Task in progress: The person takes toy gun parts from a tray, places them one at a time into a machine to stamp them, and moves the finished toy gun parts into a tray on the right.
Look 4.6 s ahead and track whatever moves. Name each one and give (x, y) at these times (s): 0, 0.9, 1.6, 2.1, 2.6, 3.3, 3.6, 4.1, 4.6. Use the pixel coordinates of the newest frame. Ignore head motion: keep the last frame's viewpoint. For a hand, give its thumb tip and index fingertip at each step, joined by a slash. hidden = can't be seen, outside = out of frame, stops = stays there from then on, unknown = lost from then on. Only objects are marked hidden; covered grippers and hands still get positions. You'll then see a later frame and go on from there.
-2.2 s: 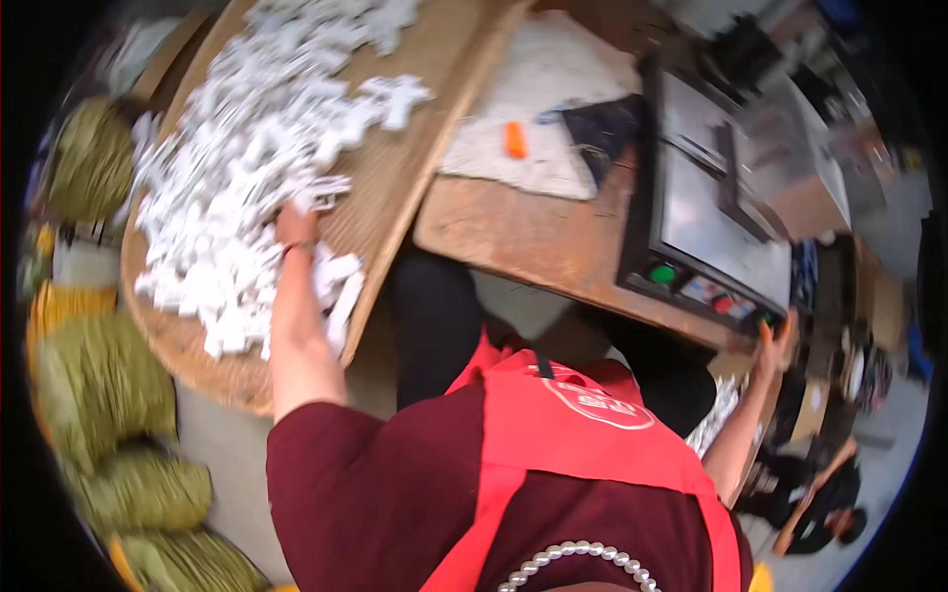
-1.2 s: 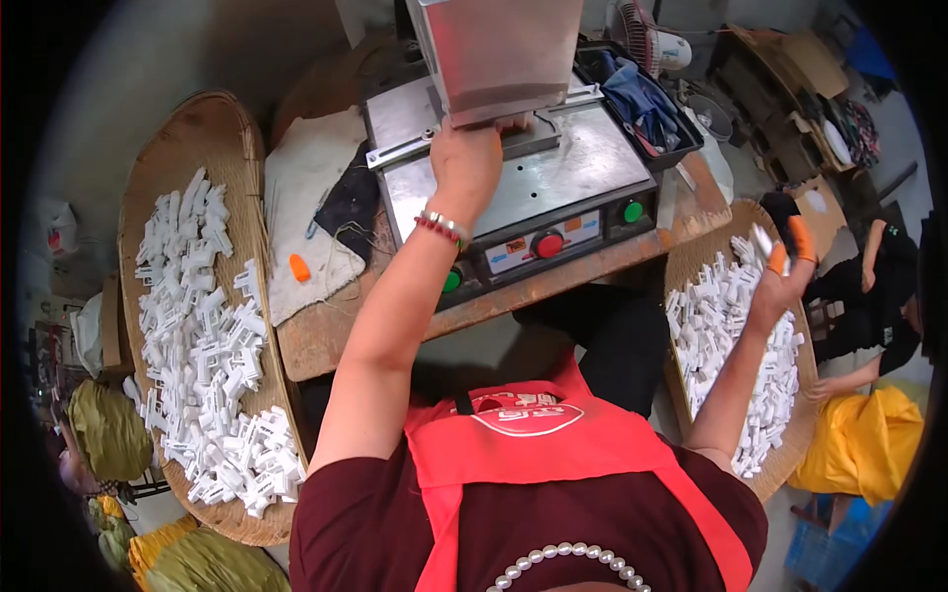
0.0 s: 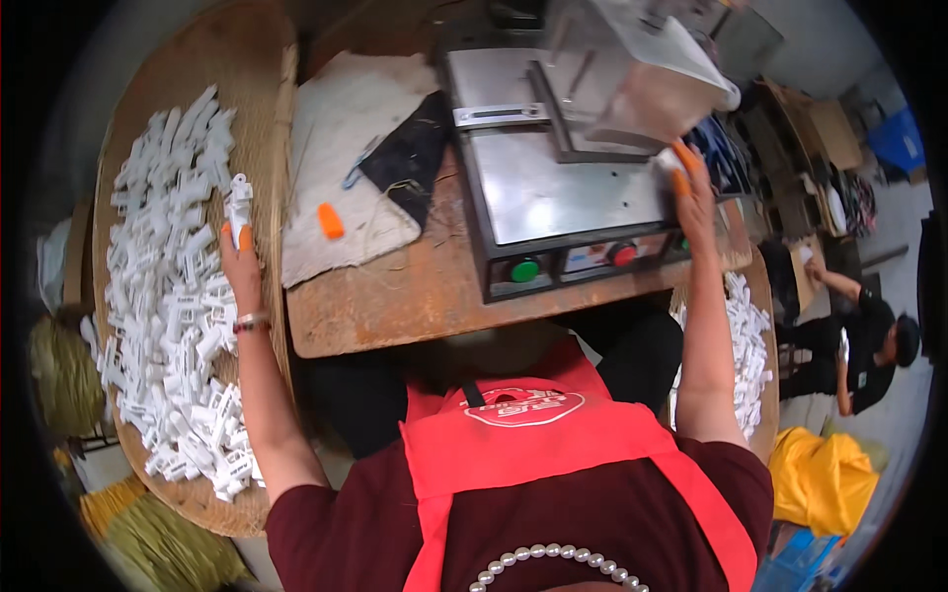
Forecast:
white toy gun: (239, 207) (585, 124) (582, 133) (581, 138) (807, 284) hidden hidden hidden hidden
white toy gun: hidden hidden (238, 278) (432, 150) (588, 120) (585, 124) (583, 126) (581, 129) hidden
white toy gun: hidden hidden hidden (216, 326) (216, 326) (216, 326) (223, 305) (501, 146) (605, 122)
left hand: (251, 231)/(240, 224) (579, 163)/(572, 124) (249, 292)/(235, 284) (416, 210)/(399, 161) (584, 131)/(582, 109) (308, 252)/(296, 231) (231, 320)/(216, 310) (476, 196)/(474, 144) (589, 128)/(584, 115)
right hand: (676, 171)/(675, 149) (721, 245)/(737, 223) (705, 229)/(715, 214) (642, 140)/(638, 124) (806, 282)/(822, 273) (711, 235)/(715, 219) (707, 226)/(719, 203) (626, 124)/(632, 109) (762, 267)/(783, 253)

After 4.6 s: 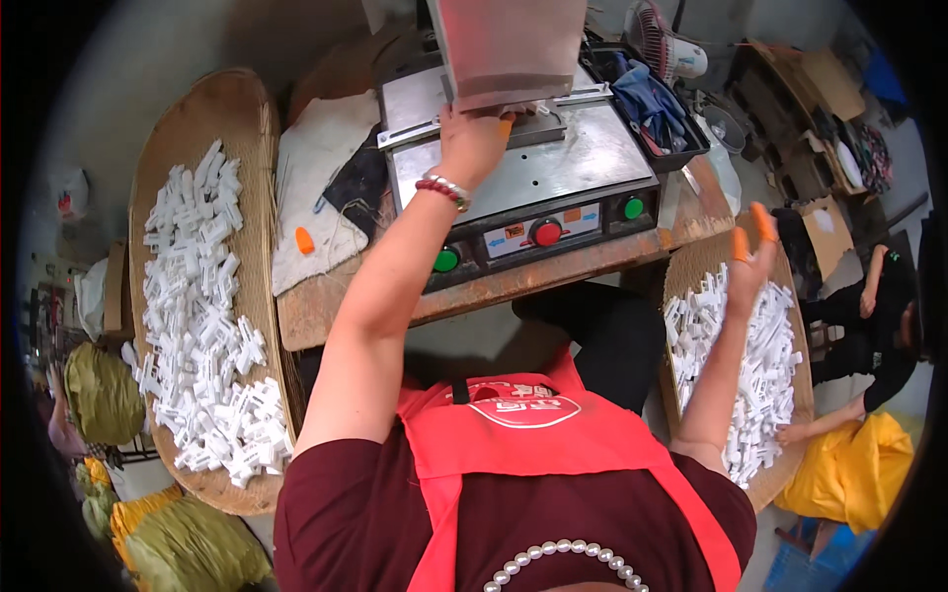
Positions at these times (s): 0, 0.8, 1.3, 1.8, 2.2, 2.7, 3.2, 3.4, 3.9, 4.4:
white toy gun: (518, 110) (512, 121) (508, 127) (784, 265) hidden hidden hidden hidden hidden hidden
white toy gun: hidden (254, 334) (287, 209) (524, 108) (481, 124) (481, 124) (481, 124) (515, 116) hidden hidden
white toy gun: hidden hidden hidden hidden hidden (266, 384) (415, 166) (444, 161) (498, 118) hidden
left hand: (507, 118)/(503, 108) (260, 354)/(246, 344) (293, 242)/(277, 219) (518, 111)/(519, 99) (469, 244)/(459, 200) (296, 384)/(297, 363) (406, 202)/(385, 176) (437, 201)/(428, 163) (504, 143)/(492, 119) (313, 280)/(310, 262)
right hand: (737, 228)/(761, 207) (687, 229)/(697, 207) (547, 118)/(550, 104) (792, 252)/(811, 239) (656, 202)/(669, 181) (668, 197)/(683, 173) (554, 120)/(554, 106) (565, 100)/(571, 89) (714, 218)/(726, 192) (678, 204)/(683, 181)

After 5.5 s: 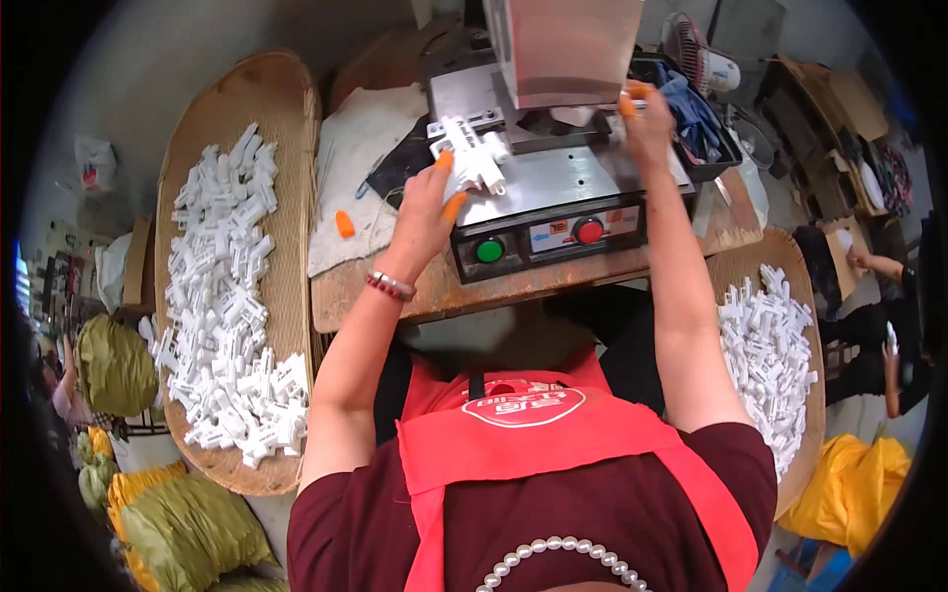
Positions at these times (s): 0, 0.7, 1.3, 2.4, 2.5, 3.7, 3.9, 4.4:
white toy gun: (471, 154) (525, 121) hidden hidden hidden hidden hidden hidden
white toy gun: hidden hidden (292, 369) (539, 113) (525, 120) (525, 120) (525, 120) (777, 216)
white toy gun: hidden hidden hidden hidden hidden (317, 211) (455, 155) (452, 166)
left hand: (461, 198)/(447, 158) (507, 228)/(503, 179) (317, 373)/(292, 372) (523, 143)/(515, 116) (516, 161)/(507, 124) (274, 187)/(287, 181) (421, 112)/(422, 114) (465, 215)/(452, 180)
right hand: (621, 101)/(630, 88) (671, 214)/(687, 188) (691, 199)/(706, 179) (733, 216)/(753, 190) (712, 215)/(730, 186) (649, 140)/(646, 121) (578, 118)/(575, 101) (795, 216)/(822, 202)

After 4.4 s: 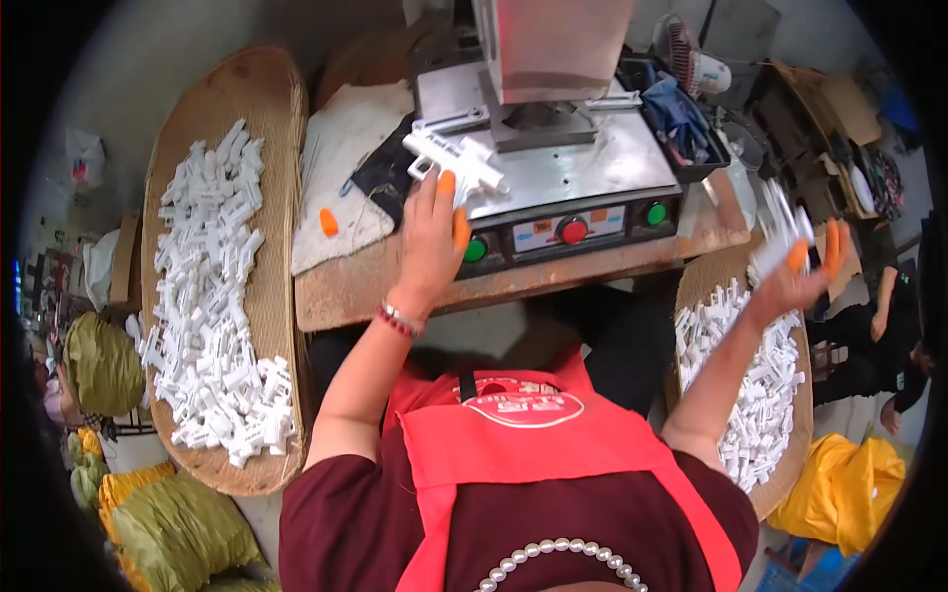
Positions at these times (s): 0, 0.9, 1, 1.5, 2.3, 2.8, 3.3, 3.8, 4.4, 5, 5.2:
white toy gun: (456, 160) (527, 110) (527, 110) (541, 110) (565, 110) hidden hidden hidden hidden hidden hidden
white toy gun: hidden hidden hidden (265, 242) (499, 173) (554, 109) (570, 108) hidden hidden (544, 120) hidden
white toy gun: hidden hidden hidden hidden hidden hidden hidden (260, 378) (269, 322) (472, 140) (473, 151)
left hand: (466, 211)/(455, 174) (497, 245)/(504, 197) (469, 231)/(466, 187) (255, 262)/(259, 265) (493, 221)/(478, 173) (545, 107)/(543, 99) (553, 120)/(547, 102) (445, 239)/(432, 209) (283, 329)/(269, 303) (451, 139)/(465, 143) (431, 144)/(440, 141)
right hand: (799, 231)/(827, 219) (682, 216)/(699, 198) (687, 215)/(697, 198) (713, 213)/(720, 199) (613, 100)/(623, 91) (725, 257)/(736, 238) (672, 209)/(692, 191) (691, 206)/(697, 193) (679, 174)/(694, 151) (593, 109)/(597, 93) (662, 114)/(674, 105)

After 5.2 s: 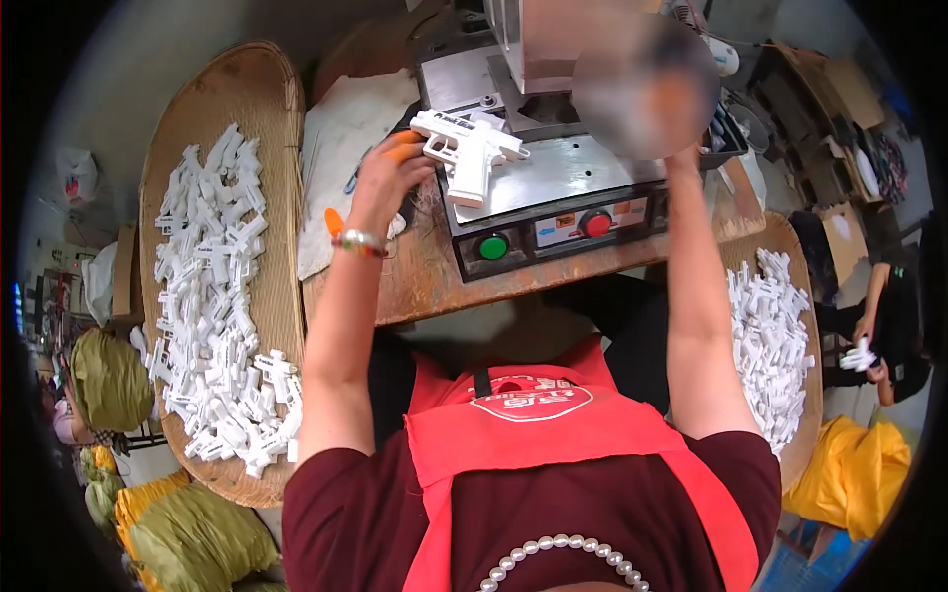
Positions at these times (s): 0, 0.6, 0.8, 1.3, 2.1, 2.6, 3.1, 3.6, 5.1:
white toy gun: (468, 148) (521, 104) (580, 92) (507, 124) (629, 131) (740, 156) hidden hidden hidden
white toy gun: (277, 371) (277, 371) (277, 371) (277, 371) (245, 291) (505, 71) (526, 113) hidden hidden
white toy gun: hidden hidden hidden hidden hidden (288, 379) (288, 379) (301, 368) (545, 101)
left hand: (421, 141)/(429, 137) (509, 131)/(507, 99) (554, 102)/(551, 84) (481, 234)/(468, 192) (265, 304)/(252, 303) (538, 104)/(532, 85) (513, 234)/(503, 182) (301, 391)/(292, 382) (531, 156)/(515, 115)
right hand: (660, 97)/(672, 87) (686, 182)/(692, 172) (688, 183)/(694, 171) (688, 189)/(698, 170) (655, 134)/(655, 115) (780, 173)/(797, 150) (695, 197)/(703, 177) (702, 192)/(721, 174) (705, 203)/(717, 179)

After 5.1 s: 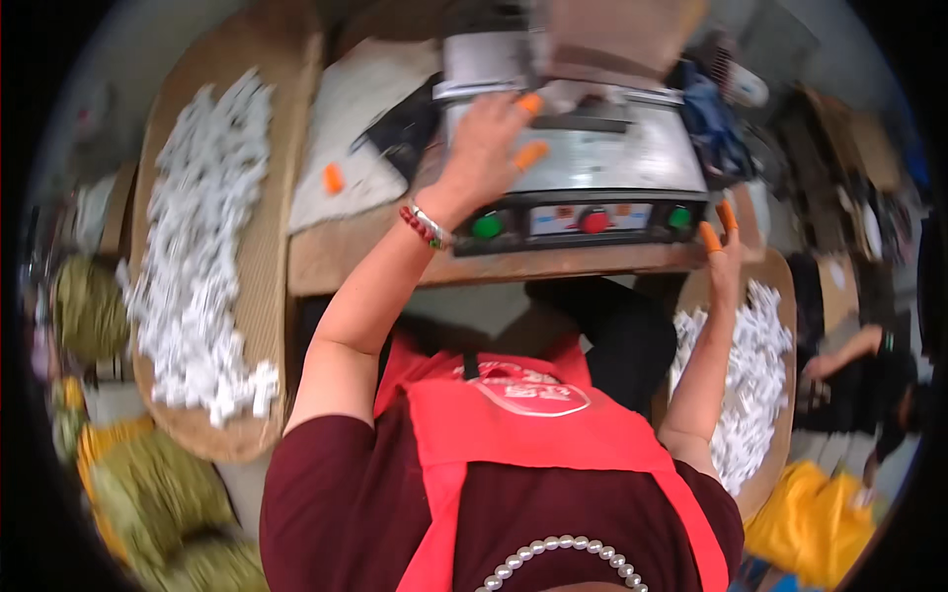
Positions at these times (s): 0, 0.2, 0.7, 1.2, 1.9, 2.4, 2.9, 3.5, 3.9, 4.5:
white toy gun: (566, 95) (566, 95) hidden hidden (580, 79) (787, 281) hidden hidden hidden hidden
white toy gun: (255, 388) (255, 388) (255, 388) (264, 357) (274, 263) (269, 250) (542, 90) (572, 96) hidden hidden
left hand: (544, 148)/(534, 104) (531, 207)/(522, 168) (493, 223)/(496, 182) (277, 388)/(258, 366) (262, 309)/(261, 296) (274, 240)/(253, 222) (527, 106)/(513, 79) (502, 218)/(511, 169) (251, 304)/(252, 303) (438, 71)/(419, 69)
right hand: (706, 224)/(722, 204) (697, 212)/(713, 202) (702, 194)/(710, 181) (689, 204)/(703, 184) (644, 89)/(642, 80) (834, 255)/(852, 248) (684, 191)/(707, 182) (677, 211)/(703, 190) (703, 204)/(715, 188) (650, 116)/(645, 101)

